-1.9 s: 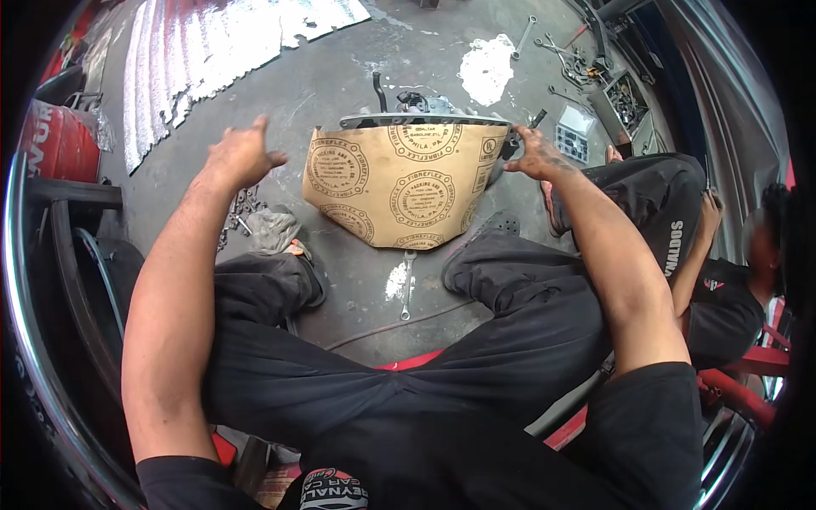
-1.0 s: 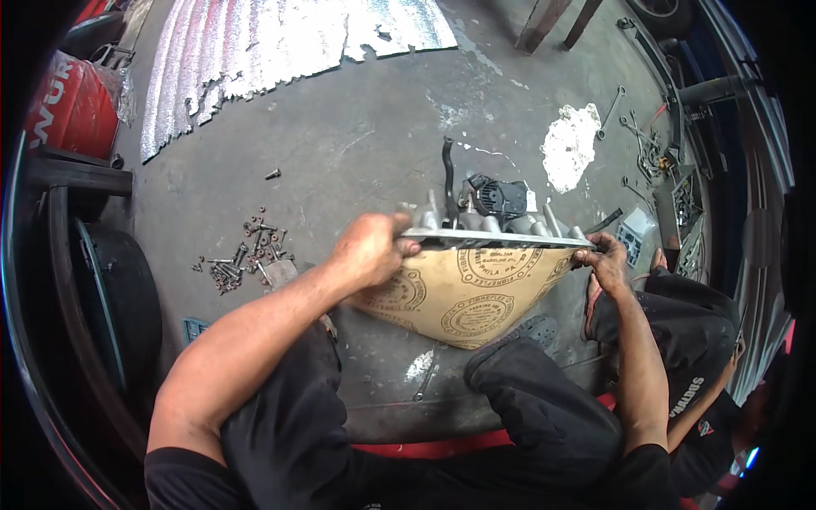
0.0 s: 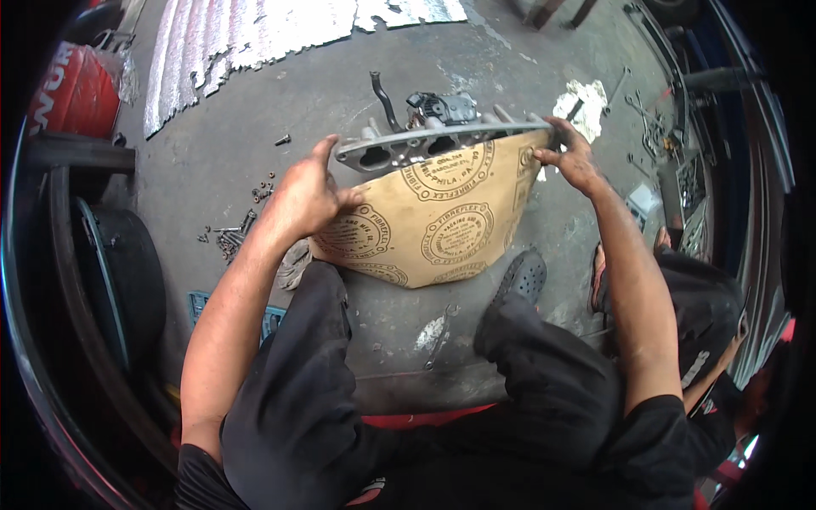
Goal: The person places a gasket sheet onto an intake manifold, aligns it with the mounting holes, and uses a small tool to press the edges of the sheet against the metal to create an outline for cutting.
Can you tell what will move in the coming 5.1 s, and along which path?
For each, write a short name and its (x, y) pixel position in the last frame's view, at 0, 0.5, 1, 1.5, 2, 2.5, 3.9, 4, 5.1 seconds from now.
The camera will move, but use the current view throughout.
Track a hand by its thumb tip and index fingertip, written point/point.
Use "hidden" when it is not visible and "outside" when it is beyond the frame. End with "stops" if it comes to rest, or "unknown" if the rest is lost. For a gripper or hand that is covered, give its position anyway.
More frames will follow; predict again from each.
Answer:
tan printed gasket sheet: (431, 217) (423, 352) (514, 256) (582, 230) (440, 106) (461, 106) (463, 122) (462, 120) (477, 125)
aluminium intake manifold: (433, 138) (451, 203) stops
left hand: (349, 193)/(336, 151) (338, 391)/(365, 371) (319, 319)/(319, 305) (316, 261)/(321, 228) (290, 33)/(280, 18) (433, 168)/(492, 148) (419, 147)/(470, 147) (415, 150)/(467, 147) (411, 146)/(460, 141)
right hand: (535, 154)/(547, 118) (510, 289)/(511, 249) (601, 248)/(622, 232) (667, 188)/(677, 159) (537, 150)/(547, 151) (523, 141)/(519, 142) (545, 124)/(547, 139) (544, 124)/(547, 138) (558, 122)/(559, 132)

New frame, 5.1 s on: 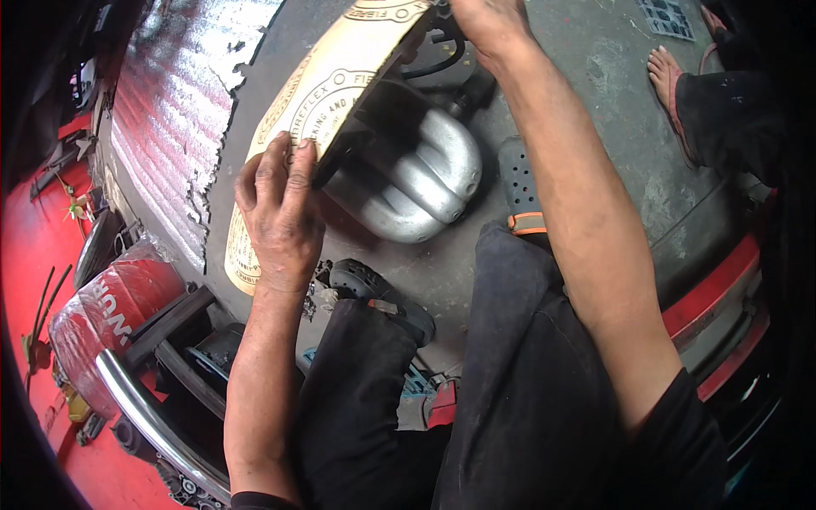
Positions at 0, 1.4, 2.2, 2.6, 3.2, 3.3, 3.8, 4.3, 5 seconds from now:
tan printed gasket sheet: (316, 105) (292, 127) (329, 148) (302, 144) (275, 161) (286, 155) (279, 168) (290, 177) (272, 175)
left hand: (292, 185)/(312, 142) (322, 197)/(326, 157) (248, 210)/(259, 207) (253, 244)/(224, 228) (244, 224)/(204, 229) (251, 227)/(212, 229) (284, 234)/(222, 231) (266, 235)/(219, 230) (221, 228)/(182, 225)
right hand: outside (311, 126)/(282, 87) outside outside (396, 85)/(312, 46) (414, 80)/(338, 30) (314, 207)/(265, 185) (303, 201)/(260, 177) (286, 181)/(244, 151)

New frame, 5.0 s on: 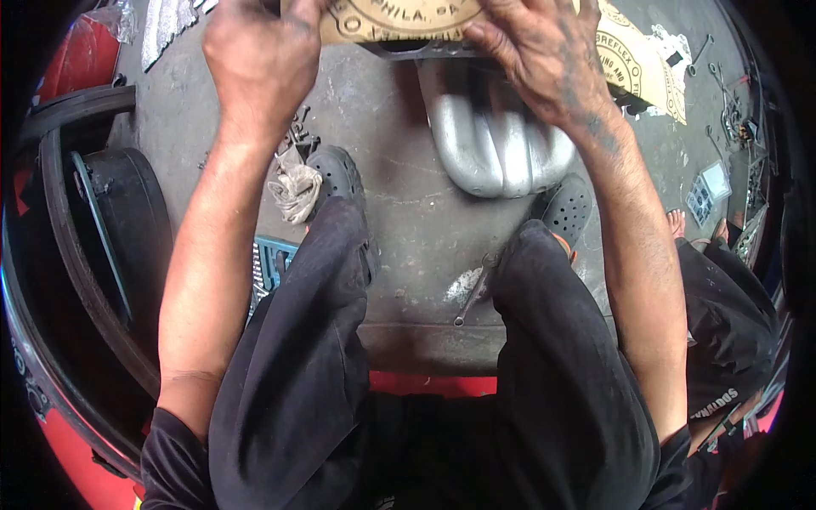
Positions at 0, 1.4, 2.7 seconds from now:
tan printed gasket sheet: (485, 18) (558, 38) outside
aluminium intake manifold: (491, 117) (491, 117) (490, 79)
left hand: outside (387, 59)/(430, 4) (335, 17)/outside
right hand: (470, 34)/outside (660, 96)/(651, 108) (531, 106)/(549, 117)

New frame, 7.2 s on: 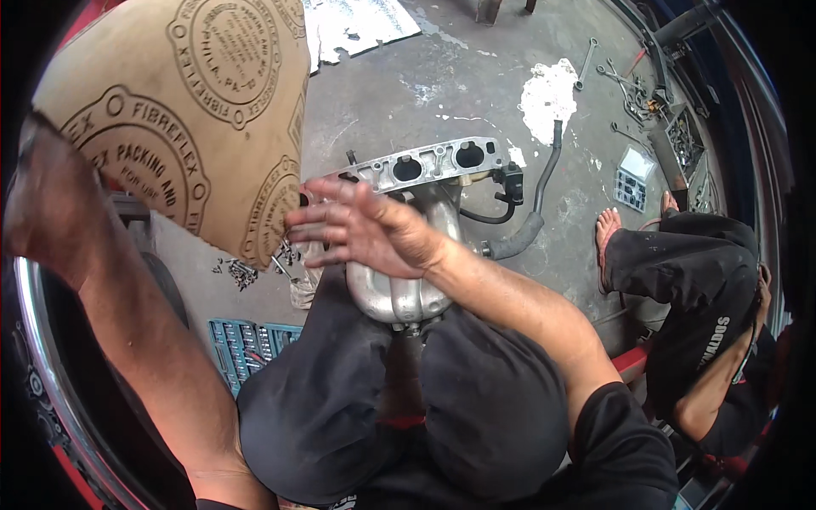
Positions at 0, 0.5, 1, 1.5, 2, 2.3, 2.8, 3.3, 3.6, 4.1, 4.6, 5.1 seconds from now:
tan printed gasket sheet: hidden (203, 124) (304, 96) (398, 157) (401, 146) (395, 148) (395, 152) (393, 160) (394, 163) (367, 171) (358, 174) (357, 176)
right hand: (366, 188)/(300, 195) (344, 185)/(322, 184) (438, 124)/(438, 109) (485, 143)/(491, 134) (479, 123)/(483, 114) (484, 125)/(486, 115) (494, 140)/(502, 123) (504, 157)/(497, 144) (506, 169)/(503, 158) (416, 176)/(407, 140) (394, 185)/(398, 134) (395, 194)/(395, 137)

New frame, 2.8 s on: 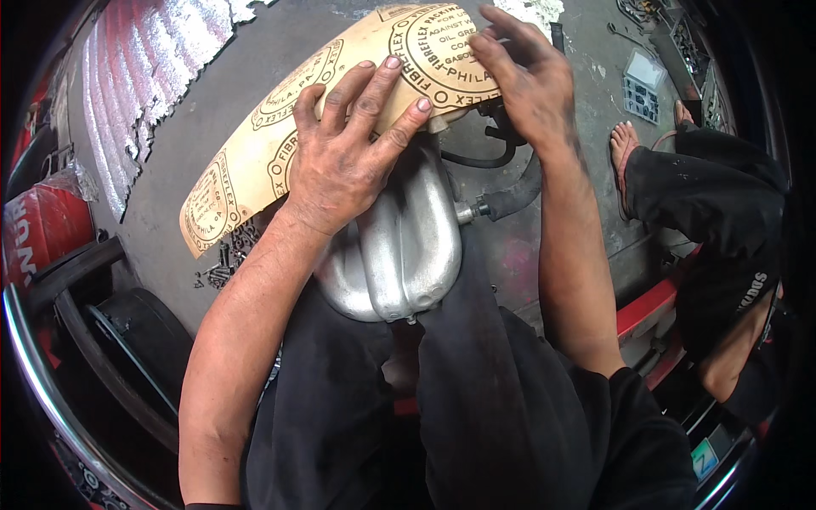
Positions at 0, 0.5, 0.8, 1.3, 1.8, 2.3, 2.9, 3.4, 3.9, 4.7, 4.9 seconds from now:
tan printed gasket sheet: (331, 102) (329, 115) (331, 119) (301, 139) (293, 144) (292, 147) (285, 144) (286, 138) (294, 135) (290, 134) (321, 117)
left hand: (388, 141)/(431, 106) (386, 134)/(433, 98) (383, 133)/(436, 100) (397, 142)/(413, 99) (314, 190)/(311, 157) (258, 209)/(246, 190) (262, 275)/(260, 274) (367, 308)/(362, 304) (374, 361)/(367, 362) (220, 229)/(205, 209) (195, 198)/(194, 184)
right hand: (471, 54)/(477, 29) (490, 75)/(476, 58) (497, 92)/(490, 77) (362, 131)/(335, 84) (341, 147)/(327, 78) (348, 157)/(325, 83) (359, 122)/(336, 73) (359, 121)/(338, 69) (358, 129)/(345, 71) (361, 124)/(346, 69) (375, 116)/(363, 63)

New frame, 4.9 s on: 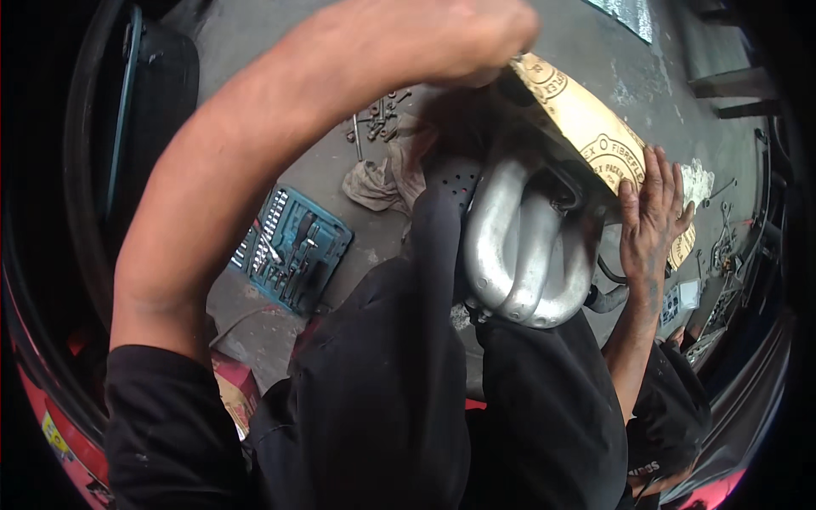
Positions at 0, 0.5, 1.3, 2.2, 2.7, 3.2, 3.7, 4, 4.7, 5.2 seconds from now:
tan printed gasket sheet: (580, 125) (555, 107) (557, 106) (572, 106) (567, 111) (576, 103) (579, 104) (586, 113) (569, 110) (574, 114)
steel combination wrench: (351, 63) (375, 48) (416, 84) (441, 90) (436, 94) (442, 91) (442, 78) (420, 44) (434, 82) (412, 108)
left hand: (476, 40)/(487, 31) (454, 87)/(474, 65) (510, 131)/(531, 100) (512, 134)/(525, 119) (511, 135)/(520, 123) (505, 137)/(521, 119) (501, 129)/(520, 111) (514, 96)/(537, 86) (500, 125)/(521, 113) (486, 131)/(522, 109)
right hand: (619, 180)/(643, 146) (613, 179)/(643, 143) (606, 181)/(629, 142) (606, 181)/(630, 144) (608, 175)/(609, 119) (552, 162)/(551, 109) (554, 157)/(555, 106) (572, 147)/(564, 106) (556, 154)/(548, 114) (553, 152)/(546, 113)

